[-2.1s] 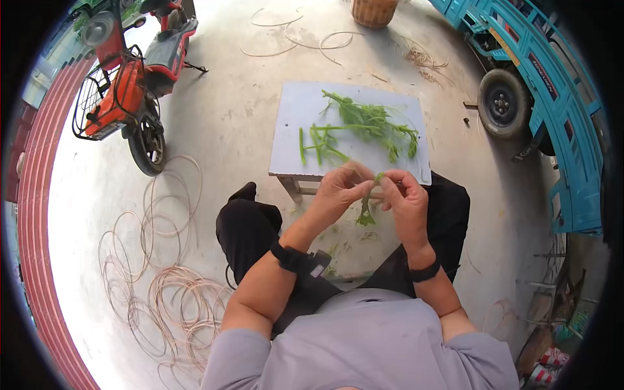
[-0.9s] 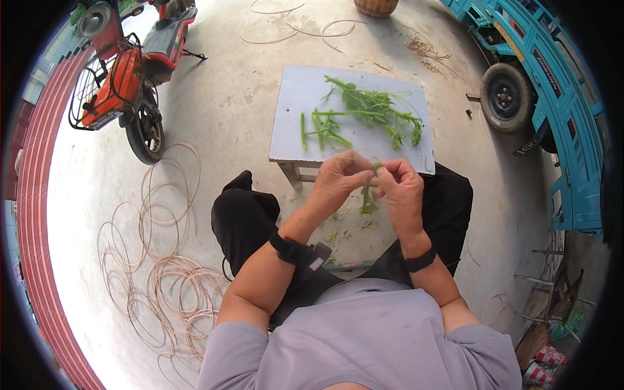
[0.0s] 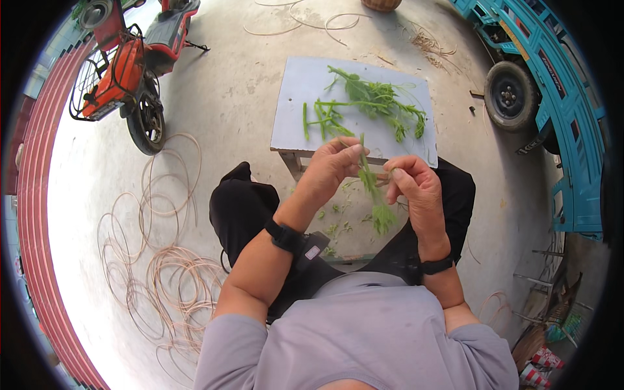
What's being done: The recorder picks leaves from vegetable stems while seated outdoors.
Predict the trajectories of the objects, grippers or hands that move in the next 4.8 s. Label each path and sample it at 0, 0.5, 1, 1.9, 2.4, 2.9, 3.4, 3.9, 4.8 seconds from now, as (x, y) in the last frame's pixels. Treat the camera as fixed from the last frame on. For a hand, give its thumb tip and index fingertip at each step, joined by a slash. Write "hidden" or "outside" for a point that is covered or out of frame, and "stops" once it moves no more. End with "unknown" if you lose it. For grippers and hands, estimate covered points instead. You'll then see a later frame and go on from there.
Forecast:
leafy green vegetable stem: (371, 185) (364, 180) (365, 191) (357, 189) (361, 192) (348, 188) (353, 183) (370, 179) (373, 184)
left hand: (357, 147)/(358, 143) (352, 145)/(353, 140) (363, 153)/(365, 149) (370, 157)/(355, 153) (375, 160)/(381, 156) (364, 154)/(364, 157) (367, 155)/(366, 155) (369, 157)/(369, 160) (359, 148)/(361, 153)
right hand: (398, 172)/(392, 169) (450, 211)/(449, 203) (384, 186)/(382, 178) (382, 157)/(381, 159) (389, 160)/(387, 162) (390, 163)/(388, 165) (377, 160)/(377, 155) (375, 164)/(377, 161) (378, 164)/(378, 164)

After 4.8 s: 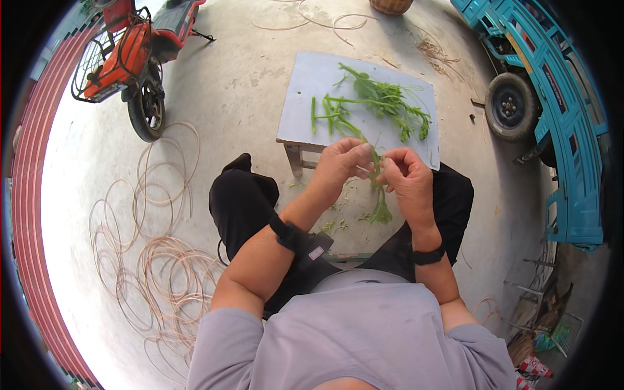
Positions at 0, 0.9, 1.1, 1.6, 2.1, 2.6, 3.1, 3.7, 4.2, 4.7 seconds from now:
left hand: (366, 145)/(367, 149) (357, 134)/(360, 138) (365, 141)/(367, 146) (387, 167)/(386, 171) (388, 167)/(388, 169) (388, 169)/(388, 170) (380, 152)/(382, 158) (367, 140)/(373, 143) (375, 148)/(379, 154) (376, 150)/(380, 156)
right hand: (385, 161)/(384, 162) (551, 258)/(546, 255) (457, 237)/(456, 232) (394, 164)/(393, 158) (397, 163)/(393, 160) (399, 163)/(395, 161) (405, 165)/(400, 163) (446, 190)/(441, 186) (399, 162)/(396, 156) (388, 172)/(390, 163)

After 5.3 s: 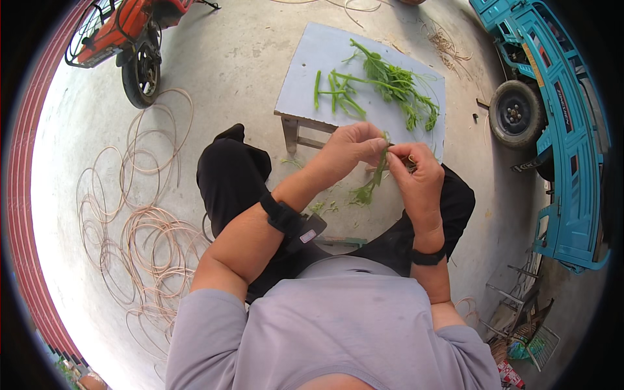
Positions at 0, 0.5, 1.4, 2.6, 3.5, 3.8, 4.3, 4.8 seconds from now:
leafy green vegetable stem: (377, 173) (371, 173) (376, 170) (377, 158) (382, 155) (383, 161) (382, 162) (387, 145)
left hand: (385, 141)/(383, 146) (381, 146)/(379, 148) (368, 123)/(373, 127) (374, 137)/(373, 137) (373, 127)/(374, 129) (367, 118)/(370, 121) (360, 112)/(364, 115) (356, 110)/(360, 113)
right hand: (393, 156)/(396, 152) (388, 155)/(389, 155) (430, 201)/(432, 192) (384, 149)/(386, 151) (390, 144)/(388, 144) (395, 150)/(393, 148) (410, 166)/(406, 163) (476, 206)/(466, 201)

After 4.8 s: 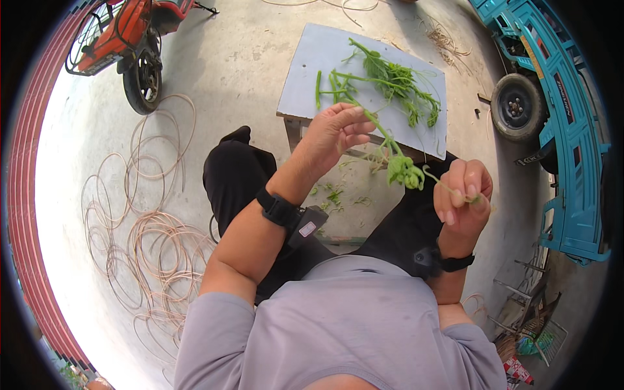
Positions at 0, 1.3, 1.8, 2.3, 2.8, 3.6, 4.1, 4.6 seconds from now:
leafy green vegetable stem: (390, 142) (388, 177) (386, 171) (382, 174) (386, 172) (386, 173) (379, 175) (378, 173)
left hand: (358, 109)/(362, 112) (382, 136)/(372, 134) (381, 135)/(371, 134) (383, 136)/(371, 135) (387, 140)/(386, 139) (387, 142)/(385, 145) (380, 146)/(379, 149) (381, 146)/(381, 150)
right hand: (480, 199)/(471, 195) (387, 153)/(389, 150) (387, 155)/(389, 153) (383, 155)/(381, 153) (390, 151)/(391, 148) (391, 151)/(392, 150) (384, 155)/(386, 152) (390, 151)/(388, 150)

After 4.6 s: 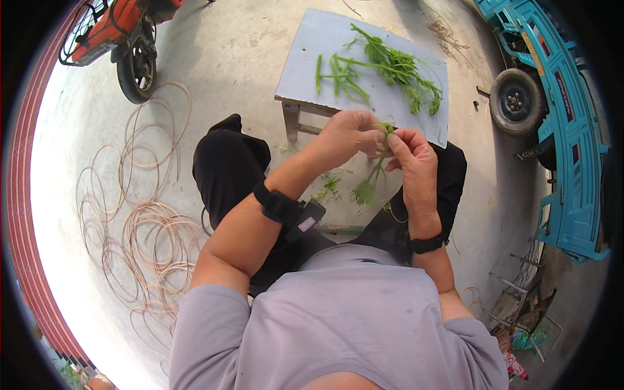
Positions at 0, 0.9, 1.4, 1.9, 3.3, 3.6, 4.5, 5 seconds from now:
leafy green vegetable stem: (379, 160) (407, 154) (408, 158) (386, 158) (380, 148) (383, 157) (367, 137) (376, 143)
left hand: (383, 132)/(382, 136) (360, 187)/(358, 187) (373, 154)/(367, 157) (384, 129)/(377, 135) (386, 137)/(380, 139) (379, 117)/(379, 124) (362, 94)/(364, 102) (375, 100)/(379, 107)
right hand: (392, 137)/(390, 136) (427, 128)/(422, 123) (423, 134)/(415, 128) (390, 140)/(383, 137) (390, 142)/(388, 146) (400, 143)/(393, 144) (417, 182)/(411, 180) (376, 155)/(375, 153)

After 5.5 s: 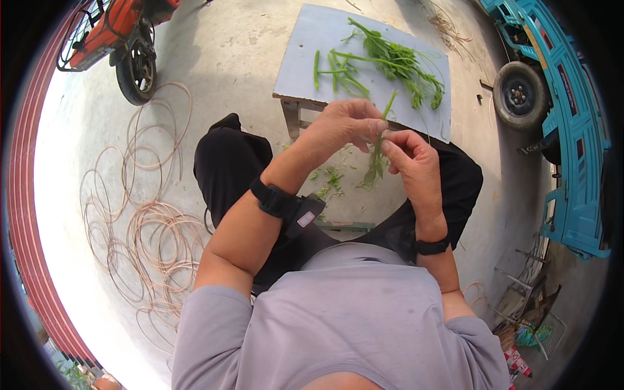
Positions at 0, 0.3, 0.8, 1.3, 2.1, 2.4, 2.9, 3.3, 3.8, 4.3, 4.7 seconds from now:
leafy green vegetable stem: (379, 139) (382, 141) (385, 138) (389, 133) (381, 129) (383, 129) (382, 128) (383, 128) (374, 125) (382, 131) (378, 130)
left hand: (387, 124)/(381, 127) (389, 130)/(385, 132) (391, 130)/(388, 132) (391, 127)/(392, 129) (376, 101)/(383, 105) (382, 109)/(387, 114) (385, 112)/(389, 118) (382, 109)/(387, 114) (368, 97)/(379, 102) (384, 111)/(392, 115) (383, 110)/(391, 116)
right hand: (385, 142)/(385, 143) (386, 141)/(385, 140) (391, 138)/(387, 138) (398, 134)/(393, 137) (402, 140)/(400, 136) (390, 137)/(389, 130) (389, 136)/(383, 131) (390, 133)/(386, 133) (397, 142)/(395, 141) (388, 133)/(383, 131) (388, 131)/(382, 130)

